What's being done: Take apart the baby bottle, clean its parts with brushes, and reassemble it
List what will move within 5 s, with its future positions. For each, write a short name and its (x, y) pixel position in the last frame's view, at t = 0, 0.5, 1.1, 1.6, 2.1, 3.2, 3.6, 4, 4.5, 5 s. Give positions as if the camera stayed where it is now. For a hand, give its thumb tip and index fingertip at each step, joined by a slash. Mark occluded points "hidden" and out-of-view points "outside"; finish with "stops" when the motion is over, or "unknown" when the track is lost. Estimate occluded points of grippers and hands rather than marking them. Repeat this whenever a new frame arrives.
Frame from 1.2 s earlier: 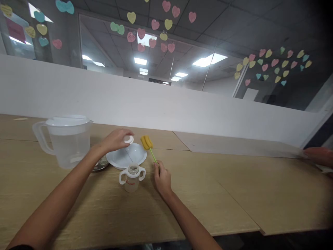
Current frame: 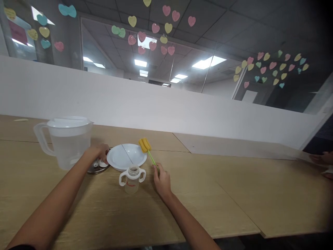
yellow sponge brush with green handle: (149, 152) (149, 152) (152, 150) (152, 150) (155, 149) (143, 155) (148, 157) (144, 154) (150, 150) hidden
clear baby bottle with white handles: (133, 180) (133, 180) (133, 180) (133, 180) (138, 159) (134, 144) (142, 149) (124, 138) (127, 140) (146, 163)

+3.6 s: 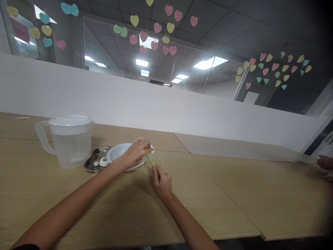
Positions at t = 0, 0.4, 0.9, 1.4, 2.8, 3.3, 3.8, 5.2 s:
yellow sponge brush with green handle: (148, 157) (145, 154) (150, 150) hidden (151, 161) stops
clear baby bottle with white handles: (143, 149) (124, 138) (128, 140) (147, 164) (141, 177) stops
clear straw with disc and white weight: (98, 160) (98, 160) (98, 160) (98, 160) (98, 160) (98, 160) (98, 160) (101, 154)
left hand: (140, 155)/(152, 151) (123, 140)/(135, 137) (129, 144)/(135, 133) (148, 163)/(156, 145) (139, 157)/(141, 158) (155, 164)/(154, 167) (151, 160)/(154, 160) (110, 144)/(109, 143)
right hand: (154, 169)/(151, 167) (154, 169)/(151, 168) (157, 165)/(154, 166) (156, 171)/(155, 166) (155, 170)/(152, 167) (158, 169)/(157, 161) (158, 173)/(154, 165) (161, 170)/(156, 166)

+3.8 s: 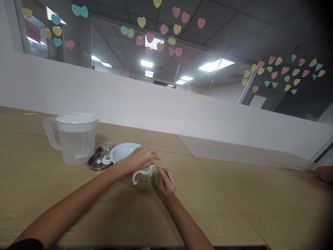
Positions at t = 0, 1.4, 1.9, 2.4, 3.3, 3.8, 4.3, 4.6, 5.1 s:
thin wire straw brush: (157, 169) (158, 166) (145, 163) (142, 165) (150, 170) (151, 172) (151, 173) (151, 175) (152, 180)
clear straw with disc and white weight: (100, 158) (105, 152) (132, 148) (132, 149) (144, 153) (144, 154) (146, 156) (146, 158) (147, 162)
left hand: (153, 160)/(156, 161) (113, 143)/(112, 142) (130, 145)/(132, 148) (134, 145)/(136, 149) (141, 149)/(142, 151) (142, 151)/(141, 154) (145, 153)/(142, 156) stops
right hand: (160, 174)/(156, 166) (163, 171)/(158, 167) (152, 190)/(146, 178) (148, 190)/(141, 180) (155, 183)/(149, 174) (154, 184)/(149, 174) (154, 183)/(149, 174) (153, 183)/(148, 175) (151, 183)/(147, 176)

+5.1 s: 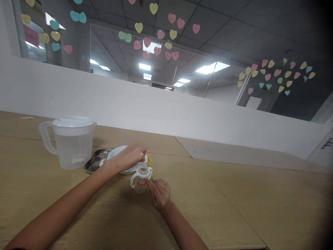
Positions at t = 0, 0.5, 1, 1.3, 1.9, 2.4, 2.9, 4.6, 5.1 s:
clear baby bottle with white handles: (141, 179) (141, 179) (141, 179) (141, 179) (141, 179) (149, 173) (148, 173) (136, 180) (133, 186)
thin wire straw brush: (149, 183) (150, 186) (149, 187) (149, 190) (152, 186) (143, 168) (142, 167) hidden hidden
clear straw with disc and white weight: (144, 165) (144, 167) (145, 169) (145, 174) (142, 162) (140, 153) (139, 154) hidden hidden
left hand: (142, 157)/(139, 161) (141, 159)/(139, 163) (141, 164)/(138, 169) (140, 168)/(140, 172) unknown
right hand: (148, 186)/(144, 179) (149, 185)/(145, 178) (148, 185)/(143, 177) (148, 185)/(143, 178) (150, 184)/(146, 176) (158, 166)/(162, 159) (151, 169)/(161, 162) (144, 185)/(137, 181) (139, 190)/(133, 186)

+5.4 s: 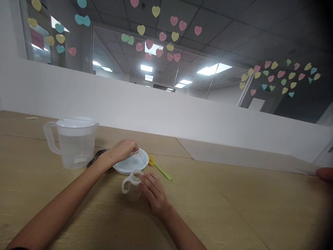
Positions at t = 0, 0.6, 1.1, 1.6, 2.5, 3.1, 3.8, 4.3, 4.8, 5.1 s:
thin wire straw brush: hidden (145, 166) (143, 164) (142, 163) (136, 163) stops
clear straw with disc and white weight: hidden (141, 157) (147, 157) (139, 154) (130, 155) (130, 157) (142, 154) (143, 166) (141, 176) (136, 182)
right hand: (145, 192)/(137, 185) (152, 180)/(149, 179) (155, 177)/(153, 177) (156, 174)/(154, 177) (155, 171)/(154, 173) (154, 171)/(151, 168) (154, 173)/(151, 171) stops

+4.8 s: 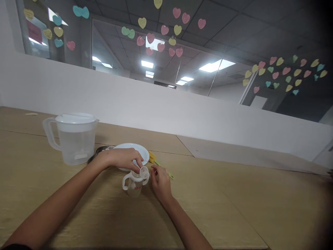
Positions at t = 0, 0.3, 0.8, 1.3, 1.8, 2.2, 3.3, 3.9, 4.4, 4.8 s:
white collar ring with clear nipple: (107, 162) (107, 162) (107, 162) (99, 159) (117, 176) (125, 182) (146, 155) (141, 166) (140, 166) (138, 166)
clear straw with disc and white weight: (142, 173) (137, 179) (137, 179) (137, 179) (137, 179) (137, 179) (137, 179) hidden hidden hidden
left hand: (141, 173)/(142, 174) (131, 164)/(137, 163) (105, 160)/(107, 158) (98, 156)/(99, 155) (115, 182)/(121, 172) (120, 191)/(126, 187) (136, 171)/(132, 150) (136, 178)/(135, 161) (134, 178)/(135, 166) (134, 178)/(133, 164)
right hand: (154, 170)/(151, 168) (154, 171)/(150, 168) (154, 170)/(151, 169) (159, 168)/(157, 165) (118, 167)/(119, 154) (134, 169)/(126, 172) (143, 157)/(148, 150) (140, 167)/(146, 160) (139, 167)/(144, 159) (138, 170)/(142, 161)

